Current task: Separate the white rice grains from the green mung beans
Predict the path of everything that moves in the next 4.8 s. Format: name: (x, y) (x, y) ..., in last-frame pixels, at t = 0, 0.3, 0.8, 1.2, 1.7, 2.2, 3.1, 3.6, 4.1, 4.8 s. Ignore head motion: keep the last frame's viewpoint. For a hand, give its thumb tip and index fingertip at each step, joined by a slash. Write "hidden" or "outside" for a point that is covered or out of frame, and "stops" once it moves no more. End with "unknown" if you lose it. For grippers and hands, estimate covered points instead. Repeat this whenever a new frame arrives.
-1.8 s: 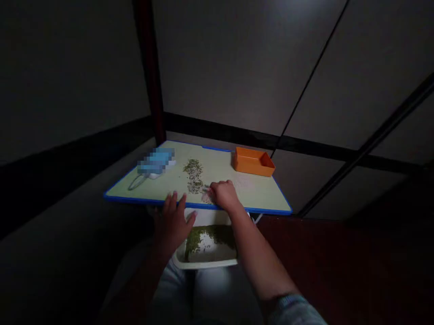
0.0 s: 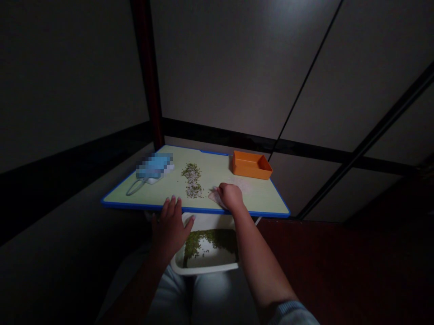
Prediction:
small translucent pink scraper card: (215, 196) (217, 191) (232, 189) (201, 196) (201, 193) (213, 191) (208, 187) (209, 190) (223, 189) (216, 192)
right hand: (217, 188)/(220, 192) (218, 186)/(221, 189) (235, 180)/(237, 185) (204, 189)/(206, 193) (201, 188)/(205, 192) (214, 186)/(218, 190) (210, 182)/(212, 183) (210, 185)/(212, 186) (226, 184)/(228, 187) (217, 187)/(220, 189)

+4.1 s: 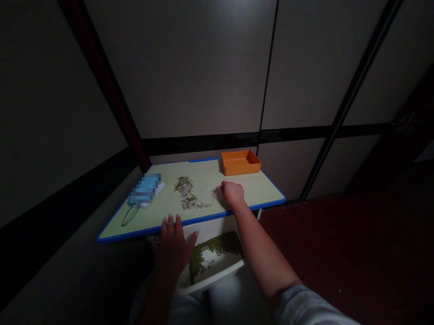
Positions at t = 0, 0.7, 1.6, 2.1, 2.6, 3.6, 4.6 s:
small translucent pink scraper card: (218, 193) (212, 197) (219, 201) (216, 206) (214, 205) stops
right hand: (219, 188)/(223, 190) (211, 193)/(216, 194) (219, 196)/(222, 198) (214, 203)/(219, 204) (214, 200)/(219, 202) (213, 197)/(217, 199) (210, 200)/(214, 202)

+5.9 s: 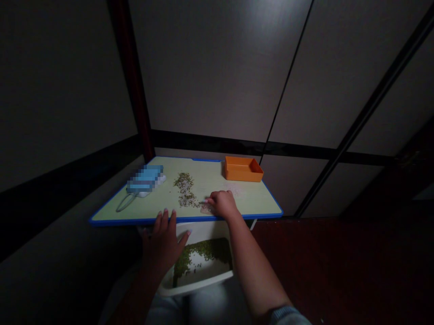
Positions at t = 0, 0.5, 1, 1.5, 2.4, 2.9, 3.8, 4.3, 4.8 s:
small translucent pink scraper card: (206, 206) (216, 202) (214, 202) (218, 199) (216, 196) (205, 200) (214, 209) (208, 209) (216, 206)
right hand: (206, 200)/(210, 202) (216, 196)/(220, 199) (215, 197)/(219, 201) (219, 193)/(223, 196) (217, 189)/(220, 192) (205, 194)/(209, 196) (213, 201)/(218, 206) (208, 203)/(213, 206) (217, 200)/(219, 203)

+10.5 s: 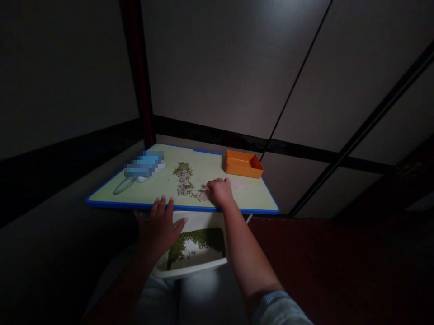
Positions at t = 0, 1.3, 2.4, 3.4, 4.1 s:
small translucent pink scraper card: (203, 194) (210, 200) (208, 198) (215, 193) (209, 196)
right hand: (204, 188)/(208, 190) (209, 194)/(212, 198) (208, 192)/(212, 195) (216, 186)/(219, 190) (210, 190)/(214, 194)

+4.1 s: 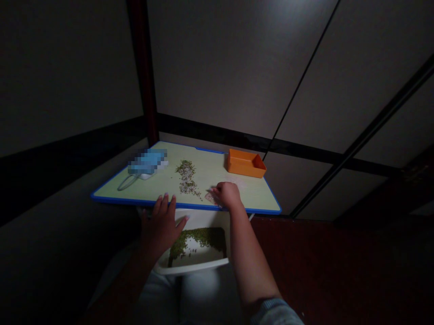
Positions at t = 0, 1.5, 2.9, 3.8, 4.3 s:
small translucent pink scraper card: (211, 195) (223, 190) (222, 189) (211, 191) hidden
right hand: (213, 189)/(216, 193) (224, 184)/(227, 189) (222, 184)/(226, 186) (214, 186)/(212, 187) unknown

